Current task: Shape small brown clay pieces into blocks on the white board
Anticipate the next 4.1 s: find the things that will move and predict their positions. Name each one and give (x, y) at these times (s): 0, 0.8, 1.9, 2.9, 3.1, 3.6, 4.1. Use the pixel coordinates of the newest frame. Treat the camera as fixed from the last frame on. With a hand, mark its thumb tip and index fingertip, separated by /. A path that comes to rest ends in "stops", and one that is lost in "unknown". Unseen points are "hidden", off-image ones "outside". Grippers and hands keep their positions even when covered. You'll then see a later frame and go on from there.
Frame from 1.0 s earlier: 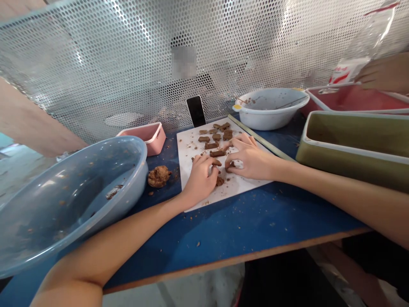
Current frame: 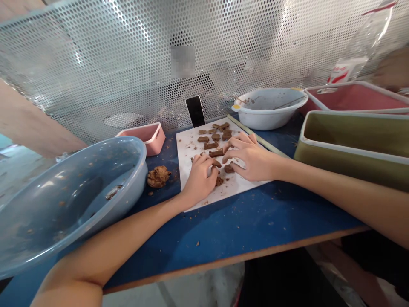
right hand: (232, 163)/(227, 165) (237, 164)/(232, 175) (237, 163)/(233, 170) (238, 161)/(237, 169) (238, 161)/(234, 168) stops

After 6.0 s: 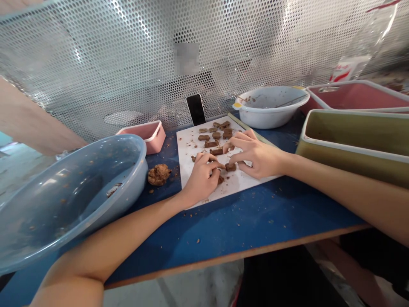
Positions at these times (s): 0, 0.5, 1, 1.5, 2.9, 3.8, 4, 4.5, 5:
right hand: (238, 160)/(232, 168) (237, 161)/(231, 170) (236, 160)/(231, 167) (227, 166)/(229, 168) stops

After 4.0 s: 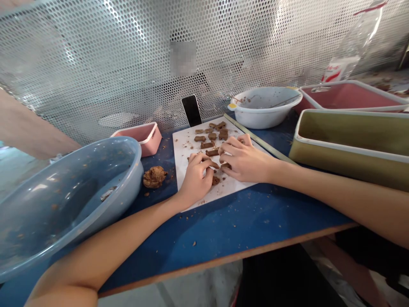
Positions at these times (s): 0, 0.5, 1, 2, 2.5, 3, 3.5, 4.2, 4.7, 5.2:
right hand: (222, 164)/(224, 163) (224, 163)/(226, 165) (224, 164)/(226, 166) (223, 165)/(224, 166) (223, 167)/(224, 168) (226, 166)/(224, 168) (234, 161)/(230, 167) (232, 163)/(229, 168) stops

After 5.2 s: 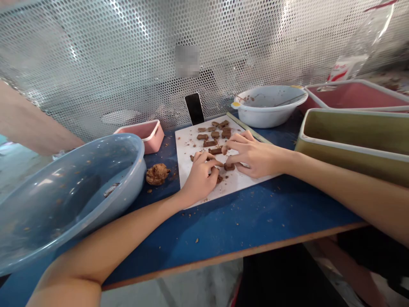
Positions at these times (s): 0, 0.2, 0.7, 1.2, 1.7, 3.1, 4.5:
right hand: (234, 162)/(231, 167) (234, 162)/(232, 167) (235, 162)/(231, 167) (234, 164)/(232, 169) (235, 163)/(233, 169) (234, 162)/(233, 168) (226, 164)/(230, 167)

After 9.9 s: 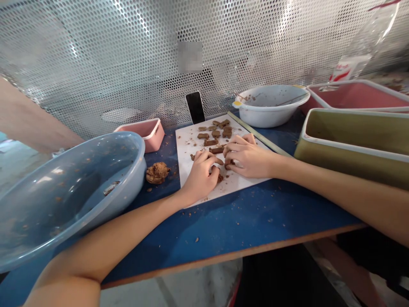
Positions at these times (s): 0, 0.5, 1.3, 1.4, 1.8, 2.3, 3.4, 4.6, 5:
right hand: (227, 163)/(230, 167) (235, 160)/(231, 167) stops

